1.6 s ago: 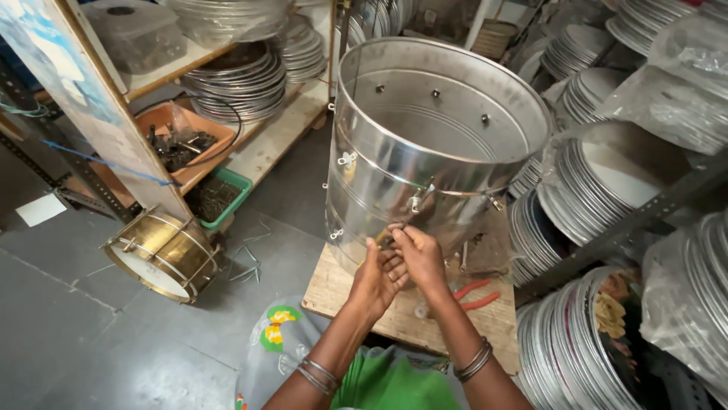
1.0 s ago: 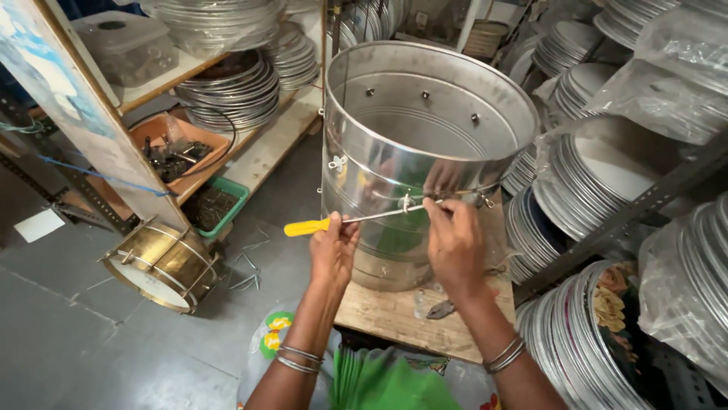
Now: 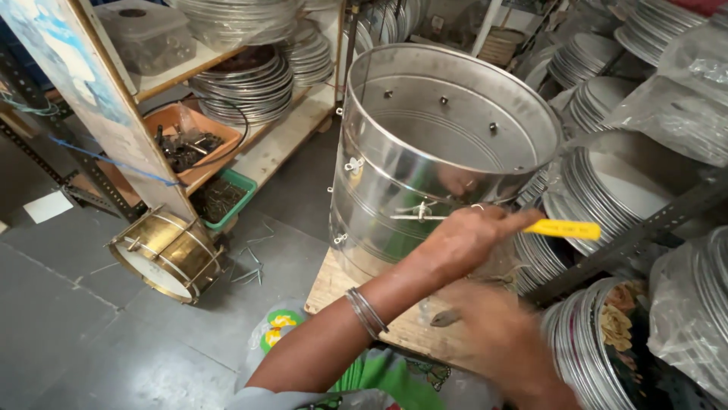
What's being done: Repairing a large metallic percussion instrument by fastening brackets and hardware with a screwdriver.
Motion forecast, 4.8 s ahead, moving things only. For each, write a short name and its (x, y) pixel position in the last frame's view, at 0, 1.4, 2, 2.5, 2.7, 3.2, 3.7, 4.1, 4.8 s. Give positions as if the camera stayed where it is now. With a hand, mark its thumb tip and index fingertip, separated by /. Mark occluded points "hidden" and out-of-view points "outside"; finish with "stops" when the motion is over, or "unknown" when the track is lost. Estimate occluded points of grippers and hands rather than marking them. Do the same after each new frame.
yellow-handled screwdriver: (518, 225) (402, 267) (353, 235) (338, 177) (358, 151) (510, 173) (488, 207) (480, 238) (432, 255)
metal eyelet lug: (422, 211) (407, 212) (412, 203) (417, 205) (409, 205) stops
left hand: (497, 233)/(534, 212) (410, 281)/(403, 284) (342, 248)/(334, 235) (315, 170)/(285, 131) (346, 125)/(323, 83) (517, 180)/(551, 131) (548, 227)/(589, 193) (557, 287)/(578, 264) (469, 315)/(478, 288)
right hand: (457, 320)/(451, 285) (425, 222)/(405, 199) (433, 218)/(422, 197) (419, 248)/(430, 216) (400, 253)/(423, 215) (371, 259)/(398, 222) (367, 260)/(400, 219) (361, 279)/(365, 237) (449, 278)/(436, 263)

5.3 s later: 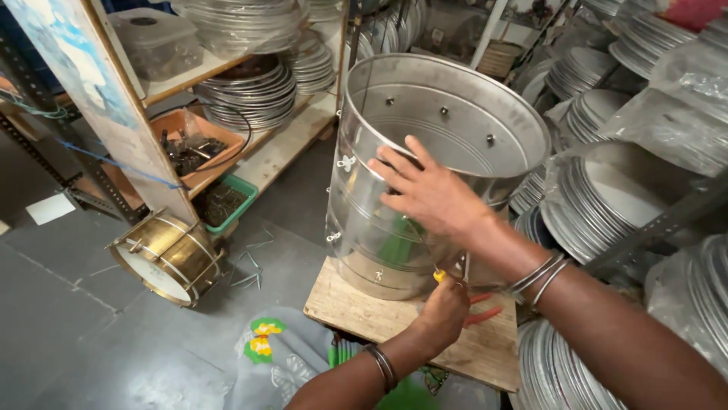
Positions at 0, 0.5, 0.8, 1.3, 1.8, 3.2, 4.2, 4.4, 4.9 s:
yellow-handled screwdriver: (436, 268) (424, 266) (410, 259) (412, 256) (408, 260) (373, 247) (491, 321) (557, 279) (636, 233)
left hand: (460, 317)/(480, 301) (438, 313)/(440, 297) (410, 307)/(410, 292) (424, 281)/(406, 260) (416, 280)/(405, 269) (367, 267)/(363, 257) (442, 289)/(446, 278) (476, 179)/(475, 165) (490, 181)/(458, 176)
right hand: (410, 205)/(389, 193) (414, 210)/(402, 196) (421, 218)/(413, 195) (421, 218)/(412, 194) (423, 221)/(411, 196) (436, 218)/(422, 201) (493, 310)/(484, 301) (576, 300)/(571, 282) (665, 276)/(650, 225)

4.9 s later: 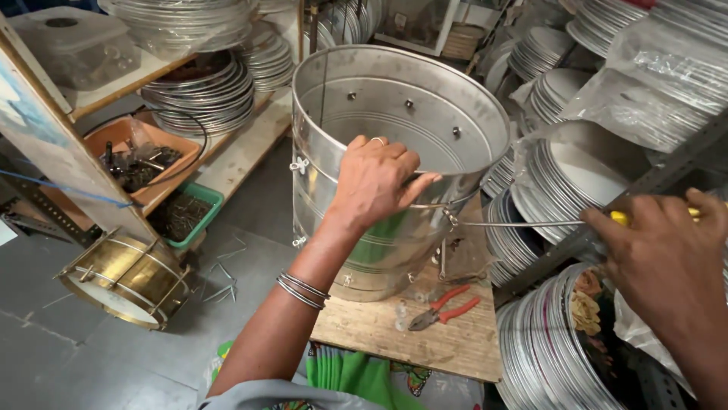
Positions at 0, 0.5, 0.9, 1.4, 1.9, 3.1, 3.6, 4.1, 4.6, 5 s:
yellow-handled screwdriver: (580, 221) (563, 197) (526, 147) (515, 201) (539, 174) (423, 294) (402, 282) (447, 188) (533, 144) (501, 190)
metal eyelet lug: (450, 219) (448, 217) (445, 216) (445, 215) (444, 205) (440, 235) (442, 215) hidden hidden hidden
left hand: (436, 179)/(404, 176) (436, 179)/(405, 176) (459, 179)/(430, 169) (457, 179)/(425, 177) (455, 178)/(421, 179) (462, 183)/(421, 178) (455, 187)/(443, 160) (462, 204)/(473, 172) (531, 157)/(525, 138) (465, 227)/(470, 206)
right hand: (608, 261)/(592, 213) (595, 205)/(568, 195) (555, 143)/(531, 144) (532, 203)/(519, 194) (586, 177)/(553, 169) (422, 292)/(411, 298) (416, 266)/(383, 281) (465, 189)/(436, 188) (540, 160)/(535, 123) (533, 188)/(536, 166)

